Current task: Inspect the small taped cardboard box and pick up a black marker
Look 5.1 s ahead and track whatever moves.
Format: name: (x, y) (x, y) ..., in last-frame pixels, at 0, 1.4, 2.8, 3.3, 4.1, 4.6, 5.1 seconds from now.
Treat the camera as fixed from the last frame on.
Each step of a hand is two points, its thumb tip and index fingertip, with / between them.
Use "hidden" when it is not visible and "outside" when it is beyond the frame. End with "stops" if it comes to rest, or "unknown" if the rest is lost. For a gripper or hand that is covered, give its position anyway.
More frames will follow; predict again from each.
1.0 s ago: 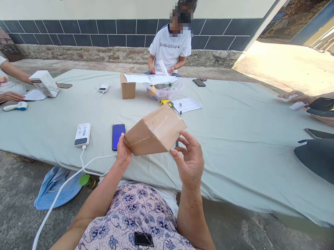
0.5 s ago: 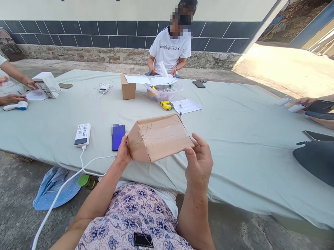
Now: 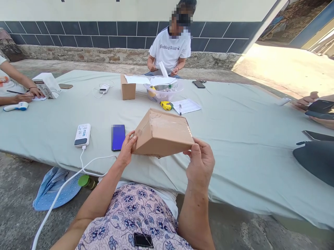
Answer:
small taped cardboard box: (162, 134) (154, 139) (158, 140) (159, 136) (159, 137) (155, 137) (151, 136)
left hand: (136, 135)/(135, 131) (135, 143)/(134, 123) (148, 144)/(147, 129) (156, 152)/(159, 134) (156, 154)/(162, 136) (155, 151)/(158, 136) (140, 141)/(141, 128)
right hand: (195, 142)/(190, 139) (171, 154)/(178, 132) (163, 149)/(177, 133) (167, 145)/(178, 132) (169, 144)/(178, 133) (171, 142)/(174, 134) (183, 138)/(184, 132)

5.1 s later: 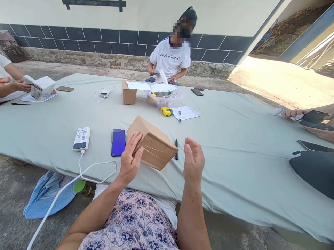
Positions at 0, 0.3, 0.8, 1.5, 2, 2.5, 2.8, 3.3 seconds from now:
small taped cardboard box: (152, 143) (150, 143) (152, 144) (158, 147) (155, 145) (155, 143) (158, 138) (156, 129)
black marker: (176, 149) (176, 149) (179, 146) (171, 157) (184, 153) (193, 141) (180, 147) (180, 148)
left hand: (141, 148)/(142, 134) (139, 146)/(138, 133) (140, 144)/(139, 132) (148, 147)/(147, 135) (147, 147)/(146, 135) (140, 143)/(137, 132) (143, 140)/(140, 130) (144, 135)/(142, 128)
right hand: (183, 145)/(184, 139) (174, 154)/(172, 151) (182, 153)/(179, 150) (169, 166)/(173, 160) (180, 162)/(185, 158) (192, 148)/(192, 144) (175, 153)/(176, 148) (164, 150)/(165, 141)

